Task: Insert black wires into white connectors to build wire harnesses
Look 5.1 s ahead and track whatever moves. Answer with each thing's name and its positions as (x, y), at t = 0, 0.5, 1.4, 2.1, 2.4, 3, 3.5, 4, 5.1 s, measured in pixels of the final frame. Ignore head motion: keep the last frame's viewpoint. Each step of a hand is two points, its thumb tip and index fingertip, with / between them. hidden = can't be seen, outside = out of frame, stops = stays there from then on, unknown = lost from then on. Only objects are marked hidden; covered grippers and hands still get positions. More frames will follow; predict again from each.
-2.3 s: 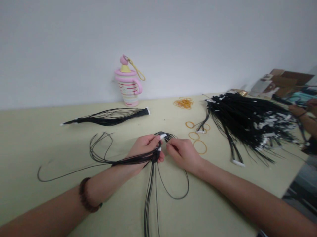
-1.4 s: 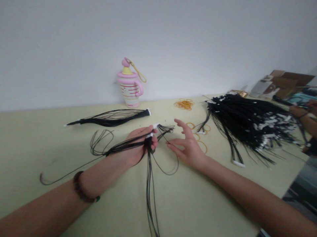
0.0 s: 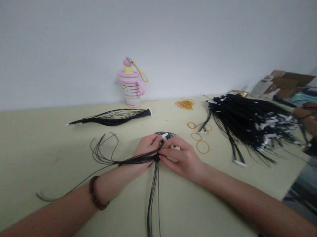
black wire harness with white connectors: (156, 156) (157, 157) (158, 153) (158, 153) (159, 155) (159, 156) (161, 158) (145, 134) (155, 148)
left hand: (164, 137)/(166, 143) (167, 138)/(167, 145) (166, 137)/(164, 142) (164, 136)/(165, 142) (165, 137)/(166, 142) (166, 137)/(167, 143) (170, 140)/(169, 148) (154, 121)/(156, 124) (159, 130)/(159, 135)
right hand: (163, 158)/(158, 155) (164, 156)/(160, 157) (224, 106)/(222, 101) (172, 147)/(172, 154) (171, 144)/(175, 152) (172, 143)/(175, 150) (172, 146)/(170, 149) (171, 147)/(170, 145) (156, 168)/(161, 174)

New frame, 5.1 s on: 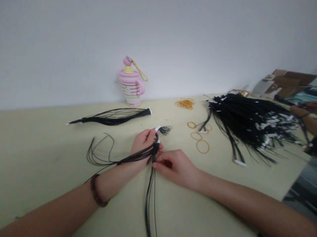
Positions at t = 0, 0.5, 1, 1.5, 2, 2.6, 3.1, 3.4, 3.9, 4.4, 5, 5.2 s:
black wire harness with white connectors: (155, 147) (155, 146) (155, 146) (155, 146) (155, 147) (155, 148) (156, 148) (155, 149) (156, 150) (159, 154) (156, 148) (147, 139)
left hand: (159, 130)/(159, 135) (158, 130)/(158, 136) (158, 131)/(158, 135) (158, 130)/(159, 135) (160, 132)/(162, 138) (162, 133)/(163, 139) (162, 133)/(163, 138) (162, 133)/(163, 139) (163, 135)/(164, 140) (167, 137)/(167, 143) (162, 132)/(163, 137) (157, 125)/(159, 128)
right hand: (156, 167)/(161, 174) (161, 160)/(164, 168) (225, 108)/(224, 105) (184, 131)/(183, 138) (172, 147)/(176, 153) (172, 146)/(174, 155) (172, 147)/(173, 155) (171, 148)/(173, 155) (172, 145)/(172, 150) (171, 145)/(173, 149) (171, 145)/(169, 143) (171, 147)/(170, 145)

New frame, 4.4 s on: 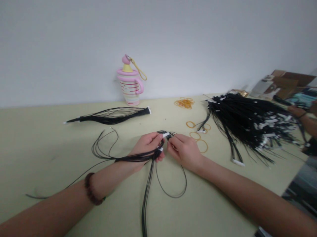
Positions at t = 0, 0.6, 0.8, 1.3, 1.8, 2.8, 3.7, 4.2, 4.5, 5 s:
black wire harness with white connectors: (157, 153) (154, 147) (145, 138) (152, 146) (153, 153) (158, 152) (157, 151) (159, 154) (159, 155) (159, 158)
left hand: (165, 136)/(165, 143) (159, 131)/(161, 136) (155, 124)/(156, 127) (155, 129)/(156, 135) (161, 136)/(161, 142) (163, 135)/(161, 142) (163, 135)/(163, 139) (165, 136)/(166, 141) (166, 137)/(166, 143) (169, 139)/(168, 149)
right hand: (169, 145)/(171, 148) (169, 144)/(167, 143) (169, 146)/(168, 144) (176, 136)/(175, 133) (160, 154)/(158, 155) (204, 111)/(204, 115) (170, 144)/(173, 152) (170, 143)/(170, 150) (171, 144)/(174, 151) (169, 146)/(166, 146)

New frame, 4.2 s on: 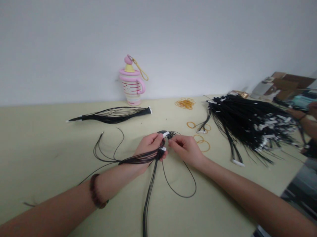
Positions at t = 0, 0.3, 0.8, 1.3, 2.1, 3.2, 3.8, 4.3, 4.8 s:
black wire harness with white connectors: (160, 153) (161, 155) (161, 157) (143, 130) (148, 140) (156, 148) (154, 147) (153, 153) (144, 176)
left hand: (166, 136)/(167, 141) (168, 136)/(167, 143) (171, 139)/(169, 148) (147, 115)/(150, 116) (155, 121)/(152, 127) (159, 130)/(157, 137) (158, 129)/(158, 137) (155, 138)/(153, 142) (143, 154)/(146, 160)
right hand: (171, 142)/(171, 149) (172, 144)/(175, 151) (170, 145)/(168, 146) (168, 152)/(169, 147) (179, 139)/(182, 138) (154, 164)/(161, 172) (160, 161)/(160, 164) (204, 118)/(200, 114) (190, 123)/(184, 120)

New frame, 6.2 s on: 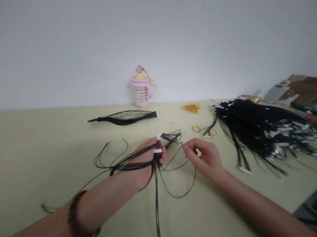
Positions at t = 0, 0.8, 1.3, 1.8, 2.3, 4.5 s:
black wire harness with white connectors: (157, 156) (165, 167) (164, 166) (165, 166) (168, 170) (159, 165)
left hand: (162, 140)/(163, 145) (169, 143)/(173, 153) (169, 142)/(173, 152) (172, 143)/(175, 154) (176, 145)/(176, 157) (175, 149)/(174, 160)
right hand: (186, 147)/(187, 153) (182, 153)/(184, 161) (182, 152)/(183, 159) (182, 154)/(181, 159) (181, 157)/(182, 164) (179, 150)/(177, 142)

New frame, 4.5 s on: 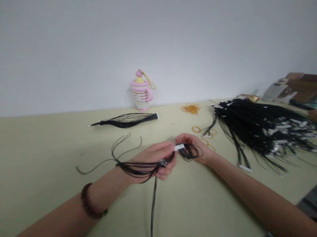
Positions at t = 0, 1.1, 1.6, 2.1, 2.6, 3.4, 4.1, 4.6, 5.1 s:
black wire harness with white connectors: (161, 164) (160, 158) (161, 159) (160, 158) (159, 157) (162, 158) stops
left hand: (176, 148)/(175, 159) (168, 143)/(169, 145) (167, 142)/(170, 146) stops
right hand: (180, 150)/(178, 141) (167, 163)/(160, 163) (169, 160)/(163, 161) (175, 159)/(173, 163) (226, 108)/(221, 106) (178, 152)/(181, 159) (177, 153)/(178, 159) stops

